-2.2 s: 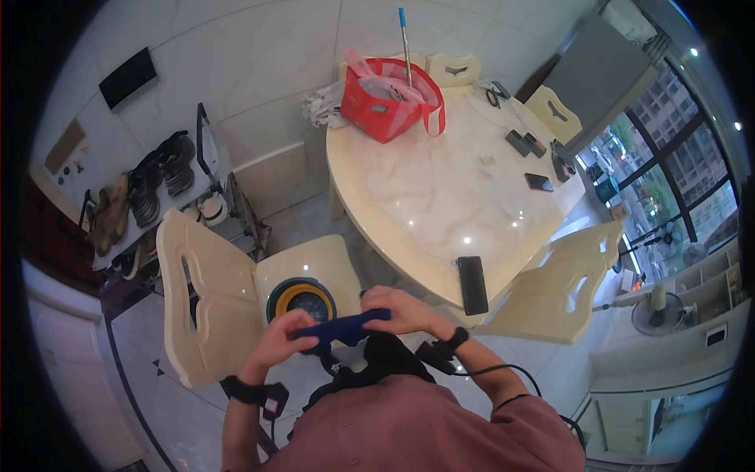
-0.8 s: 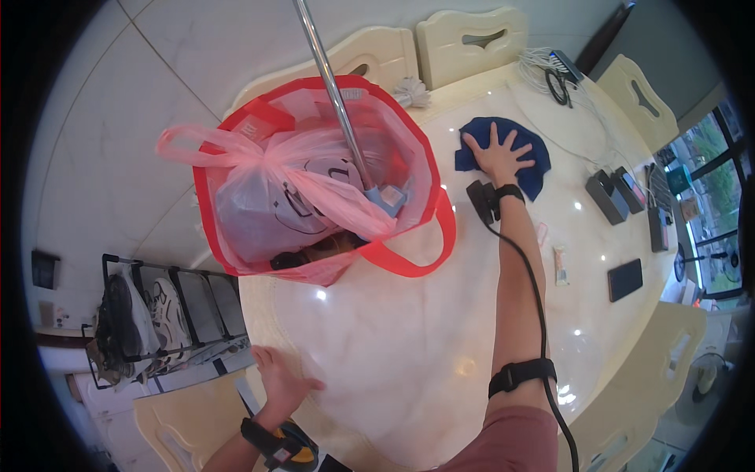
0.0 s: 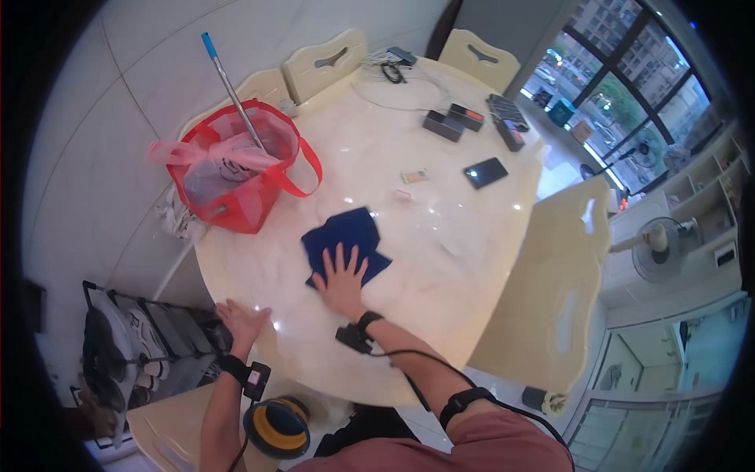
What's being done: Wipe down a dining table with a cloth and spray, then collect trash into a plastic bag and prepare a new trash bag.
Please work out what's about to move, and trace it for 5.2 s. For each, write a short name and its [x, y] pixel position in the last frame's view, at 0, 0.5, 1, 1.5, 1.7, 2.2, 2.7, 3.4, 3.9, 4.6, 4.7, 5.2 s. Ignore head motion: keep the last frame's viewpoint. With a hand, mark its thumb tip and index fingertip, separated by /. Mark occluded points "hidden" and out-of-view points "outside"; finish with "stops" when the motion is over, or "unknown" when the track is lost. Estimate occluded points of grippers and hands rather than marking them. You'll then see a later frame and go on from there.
dark blue cloth: [344, 245] [370, 378] [477, 412] [611, 371] [613, 306] [479, 275] [480, 234] [465, 251] [439, 190] [443, 262] stops
black smartphone: [427, 382] [427, 382] [428, 378] [408, 358] [358, 333] [341, 323] [341, 323] [348, 331] [341, 335] stops
clear plastic lid: [458, 242] [458, 242] [458, 242] [458, 242] [458, 242] [458, 242] [403, 246] [342, 225] stops
small beige wrapper: [415, 176] [415, 176] [415, 176] [415, 176] [415, 176] [415, 176] [415, 176] [415, 176] [415, 176] [415, 176] [408, 172] [401, 190]
left hand: [267, 310]/[226, 296] [354, 388]/[338, 373] [427, 379]/[391, 367] [409, 362]/[372, 351] [367, 342]/[326, 329] [424, 251]/[407, 255] [365, 257]/[369, 267] [345, 300]/[319, 293] [394, 310]/[359, 279] [393, 321]/[350, 289] stops
right hand: [316, 273]/[328, 247] [376, 411]/[362, 396] [496, 403]/[481, 402] [640, 359]/[630, 352] [644, 297]/[625, 283] [468, 282]/[473, 267] [463, 235]/[469, 223] [446, 270]/[448, 252] [415, 187]/[425, 174] [423, 188]/[421, 187] [414, 161]/[407, 152] [407, 176]/[405, 171]

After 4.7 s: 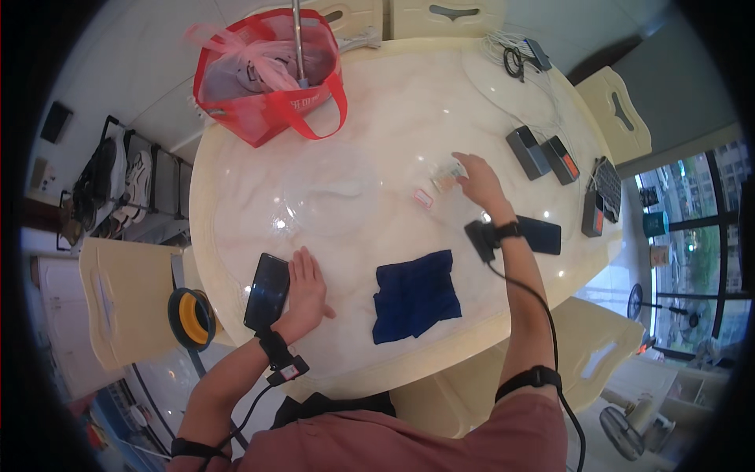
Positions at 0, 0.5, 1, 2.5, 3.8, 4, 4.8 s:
dark blue cloth: [415, 295] [415, 295] [415, 295] [458, 120] [436, 292] stops
black smartphone with charging cable: [537, 235] [537, 235] [537, 235] [537, 235] [533, 234] [527, 232] [511, 215]
small beige wrapper: [446, 177] [428, 191] [422, 235] [256, 200] stops
small pink wrapper: [422, 197] [422, 197] [403, 240] [245, 208] stops
right hand: [460, 169]/[457, 155] [442, 180]/[442, 174] [441, 226]/[441, 220] [438, 111]/[458, 99] [529, 240]/[528, 212] [522, 242]/[520, 212] [509, 230]/[504, 198]

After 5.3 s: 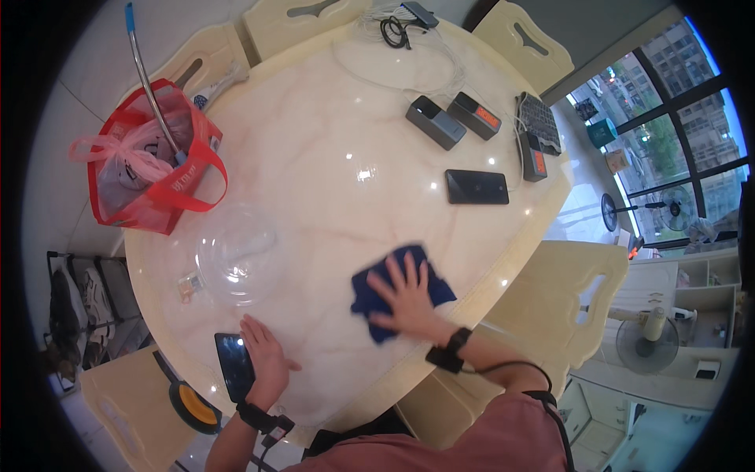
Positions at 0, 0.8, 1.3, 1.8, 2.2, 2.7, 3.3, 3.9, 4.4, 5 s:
dark blue cloth: [400, 291] [512, 232] [371, 372] [436, 314] [234, 357] [255, 390] [432, 324] [323, 428] outside outside
black smartphone: [235, 366] [235, 366] [237, 359] [232, 377] [199, 429] [211, 438] [285, 415] stops
left hand: [297, 365]/[255, 322] [291, 361]/[256, 316] [273, 370]/[222, 341] [249, 379]/[202, 350] [214, 431]/[180, 415] [227, 441]/[189, 417] [298, 420]/[265, 392] [337, 446]/[330, 435] outside/[370, 468] [400, 455]/[396, 446]
right hand: [375, 308]/[378, 267] [500, 219]/[517, 207] [346, 378]/[366, 358] [410, 310]/[437, 295] [221, 382]/[202, 355] [250, 412]/[226, 394] [422, 330]/[450, 320] [336, 415]/[325, 415] outside outside

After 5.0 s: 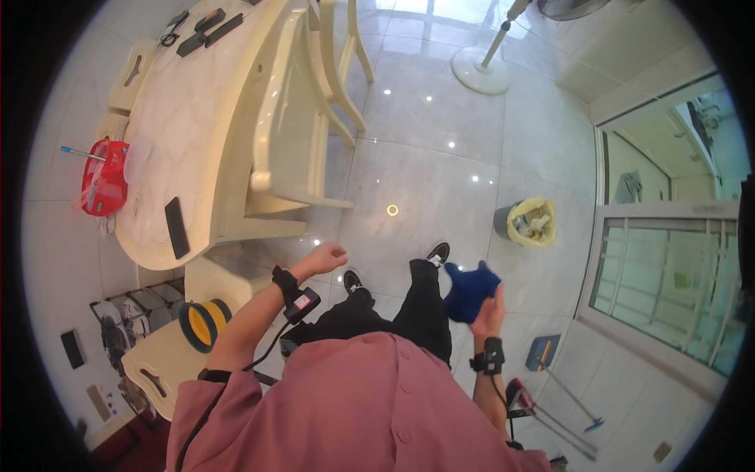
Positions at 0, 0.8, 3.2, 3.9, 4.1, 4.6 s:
dark blue cloth: [470, 291] [410, 249] [484, 131] [474, 6] outside outside
small dark disc: hidden [359, 188] [386, 79] outside outside outside
left hand: [346, 257]/[344, 252] [360, 195]/[358, 193] [377, 92]/[373, 88] outside outside outside
right hand: [504, 282]/[484, 267] [414, 247]/[410, 249] [499, 121]/[487, 116] [494, 2]/outside outside outside

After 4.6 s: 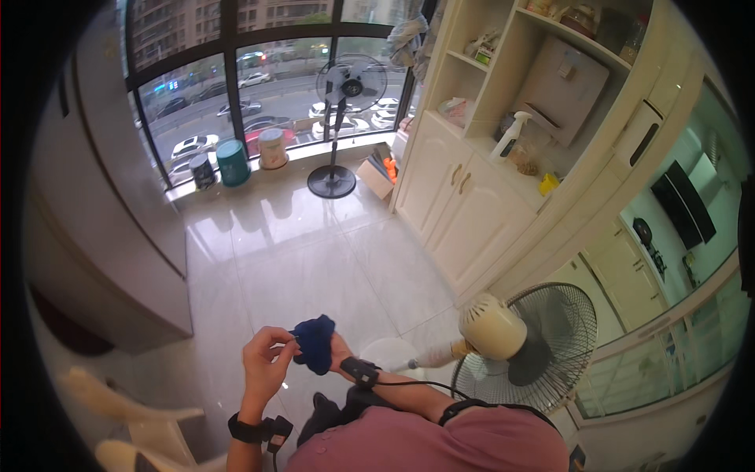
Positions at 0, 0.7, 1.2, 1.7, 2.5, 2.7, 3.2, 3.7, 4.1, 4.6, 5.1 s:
dark blue cloth: [314, 343] [409, 242] [464, 236] [529, 204] [489, 154] [486, 158] [308, 274] [269, 221] [246, 329] [206, 405] outside
small dark disc: [295, 343] [413, 165] [490, 141] [507, 114] [507, 114] hidden hidden hidden hidden hidden hidden
white spray bottle: [508, 138] [508, 138] [508, 138] [508, 138] [468, 101] [465, 117] [461, 153] [363, 209] [330, 319] [310, 469] outside
left hand: [302, 337]/[299, 332] [409, 170]/[410, 169] [489, 147]/[490, 147] [512, 148]/[516, 136] [472, 121]/[481, 117] [458, 132]/[468, 131] [447, 155]/[463, 157] [346, 207]/[352, 218] [307, 303]/[310, 327] [287, 444]/[293, 471] outside
right hand: [323, 315]/[314, 324] [432, 233]/[419, 225] [485, 231]/[478, 220] [536, 190]/[532, 188] [481, 147]/[492, 148] [473, 149]/[481, 148] [342, 263]/[340, 267] [270, 230]/[270, 231] [239, 319]/[242, 325] [189, 409]/[195, 417] [155, 471]/[142, 462]

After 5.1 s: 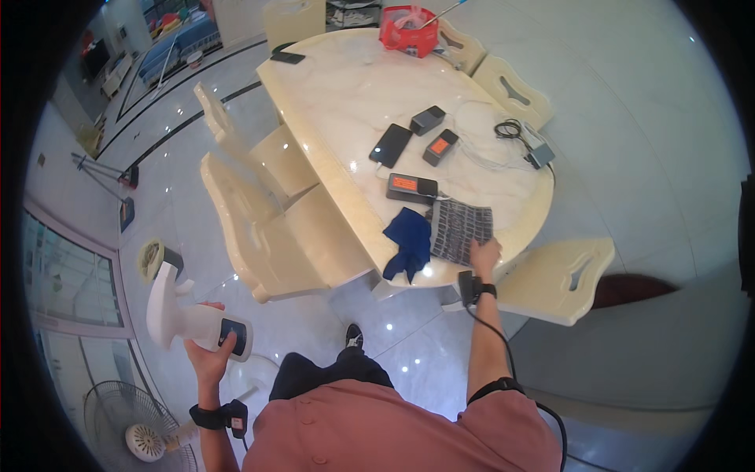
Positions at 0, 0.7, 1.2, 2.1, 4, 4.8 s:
white spray bottle: [198, 322] [147, 240] [110, 171] [146, 80] [303, 11] [365, 87]
gray checked cloth: [461, 231] [319, 159] [90, 110] [150, 49] [320, 42] [320, 42]
left hand: [232, 334]/[209, 302] [167, 257]/[159, 227] [115, 194]/[124, 167] [142, 89]/[154, 80] [288, 14]/[306, 13] [344, 43]/[351, 48]
right hand: [468, 240]/[486, 238] [423, 158]/[418, 155] [176, 112]/[184, 109] [161, 64]/[153, 70] [285, 18]/[304, 19] [351, 85]/[356, 99]

